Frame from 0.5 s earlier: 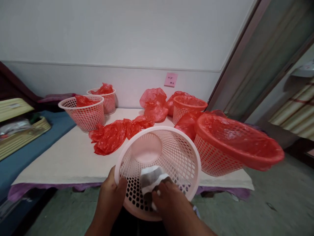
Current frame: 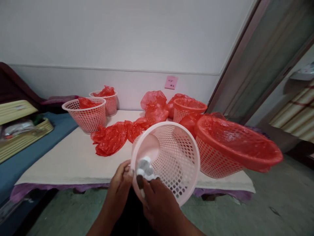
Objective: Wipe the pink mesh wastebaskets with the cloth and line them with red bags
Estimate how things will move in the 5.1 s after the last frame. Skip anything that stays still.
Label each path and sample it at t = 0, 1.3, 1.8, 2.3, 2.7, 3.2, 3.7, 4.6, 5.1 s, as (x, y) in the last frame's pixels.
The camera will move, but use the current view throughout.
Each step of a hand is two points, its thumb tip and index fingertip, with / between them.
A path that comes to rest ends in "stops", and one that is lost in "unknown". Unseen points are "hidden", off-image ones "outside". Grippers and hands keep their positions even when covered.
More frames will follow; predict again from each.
empty pink mesh wastebasket: (164, 164) (159, 176) (162, 180) (161, 179) (160, 175) (161, 172) (158, 168) (169, 169) (157, 166)
brown, grey and white striped cloth: (145, 171) (144, 176) (148, 179) (152, 183) (156, 186) (153, 185) (133, 170) (148, 167) (136, 169)
left hand: (133, 171)/(134, 162) (133, 198)/(133, 188) (131, 196)/(133, 185) (131, 193)/(131, 183) (128, 184)/(128, 176) (132, 174)/(133, 169) (122, 176)/(129, 173) (135, 188)/(139, 180) unknown
right hand: (146, 200)/(140, 182) (145, 176)/(143, 173) unknown

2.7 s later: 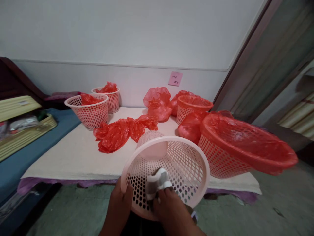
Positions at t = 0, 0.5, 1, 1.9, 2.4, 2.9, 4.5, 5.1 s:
empty pink mesh wastebasket: (163, 174) (166, 171) (162, 167) (173, 168) (162, 165) (152, 169) (159, 173) (155, 171)
brown, grey and white striped cloth: (158, 184) (156, 183) (136, 168) (151, 165) (140, 168) (136, 173) (152, 187) (167, 185)
left hand: (131, 182)/(131, 174) (135, 172)/(136, 167) (125, 174)/(132, 171) (138, 187)/(142, 178) unknown
right hand: (157, 206)/(155, 204) (157, 209)/(148, 193) (135, 196)/(131, 179) (144, 195)/(143, 171) (133, 184)/(137, 160) (139, 190)/(135, 185) (144, 210)/(140, 206) (160, 205)/(158, 200)

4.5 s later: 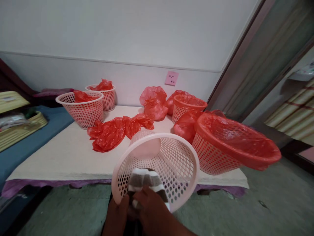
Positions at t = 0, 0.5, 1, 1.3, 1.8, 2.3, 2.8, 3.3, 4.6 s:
empty pink mesh wastebasket: (155, 170) (151, 169) (152, 162) (156, 162) (161, 173) (165, 177) (164, 176) (150, 168) (136, 152)
brown, grey and white striped cloth: (147, 185) (162, 182) (153, 179) (137, 166) (160, 163) (156, 168) (170, 159) (157, 177) (162, 158)
left hand: (127, 192)/(128, 185) (125, 186)/(124, 191) (125, 178)/(125, 177) (132, 188)/(134, 184) (135, 191)/(131, 183) (134, 194)/(134, 187) (129, 184)/(127, 175) (120, 180)/(119, 171) (111, 166)/(108, 164)
right hand: (139, 208)/(135, 204) (155, 202)/(153, 197) (145, 208)/(139, 190) (129, 194)/(126, 178) (158, 172)/(155, 174) (145, 167)/(143, 160) (175, 168)/(171, 169) (174, 199)/(157, 188) (175, 153)/(175, 144)

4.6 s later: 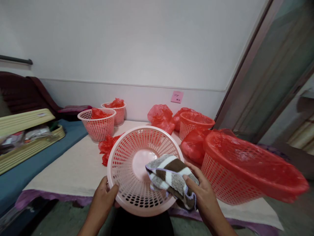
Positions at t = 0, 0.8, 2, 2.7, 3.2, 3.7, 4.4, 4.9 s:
empty pink mesh wastebasket: (145, 169) (145, 171) (159, 187) (163, 194) (163, 194) (166, 195) (169, 195) (166, 195)
brown, grey and white striped cloth: (172, 178) (172, 184) (162, 168) (158, 195) (156, 195) (156, 188) (162, 179) (167, 173)
left hand: (121, 182)/(119, 180) (124, 182)/(116, 172) (134, 190)/(131, 180) (138, 201)/(137, 192) (138, 199)/(137, 190) (139, 202)/(142, 196) (144, 203)/(149, 200) (138, 195)/(141, 192)
right hand: (184, 173)/(184, 163) (187, 179)/(186, 169) (171, 183)/(162, 176) (168, 199)/(160, 197) (161, 195)/(157, 195) (163, 192)/(160, 188) unknown

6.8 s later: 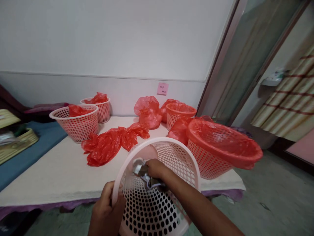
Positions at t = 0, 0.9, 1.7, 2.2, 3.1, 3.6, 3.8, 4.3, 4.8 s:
empty pink mesh wastebasket: (156, 186) (161, 187) (140, 178) (133, 173) (131, 152) (114, 147) (119, 145) (135, 157) (140, 159)
brown, grey and white striped cloth: (145, 174) (151, 158) (185, 154) (175, 160) (159, 162) (163, 159) (159, 160) (167, 163) (176, 156)
left hand: (122, 191)/(121, 188) (130, 195)/(130, 197) (111, 188)/(104, 187) (101, 182)/(98, 182) (110, 170)/(115, 159) (121, 164)/(116, 168) (129, 166)/(125, 168) (133, 190)/(133, 192) (138, 195)/(139, 194)
right hand: (146, 172)/(147, 170) (161, 159)/(159, 158) (191, 149)/(189, 146) (176, 155)/(175, 149) (162, 159)/(160, 155) (166, 155)/(164, 152) (162, 156)/(160, 152) (168, 155)/(165, 150) (178, 156)/(175, 147)

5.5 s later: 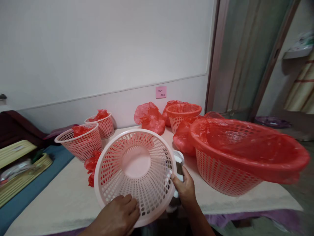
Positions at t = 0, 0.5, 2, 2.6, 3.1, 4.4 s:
empty pink mesh wastebasket: (136, 176) (135, 177) (134, 187) (135, 169) (136, 162) (135, 156)
brown, grey and white striped cloth: (178, 173) (178, 172) (165, 150) (171, 180) (167, 183) (152, 187)
left hand: (134, 221)/(136, 216) (133, 224)/(138, 210) (107, 175)/(108, 164) (111, 180)/(106, 173) (129, 186)/(121, 180) (139, 185)/(138, 179)
right hand: (171, 172)/(172, 162) (171, 172)/(172, 163) (173, 161)/(168, 156) (167, 173)/(166, 164) (159, 176)/(164, 168) (145, 186)/(152, 174)

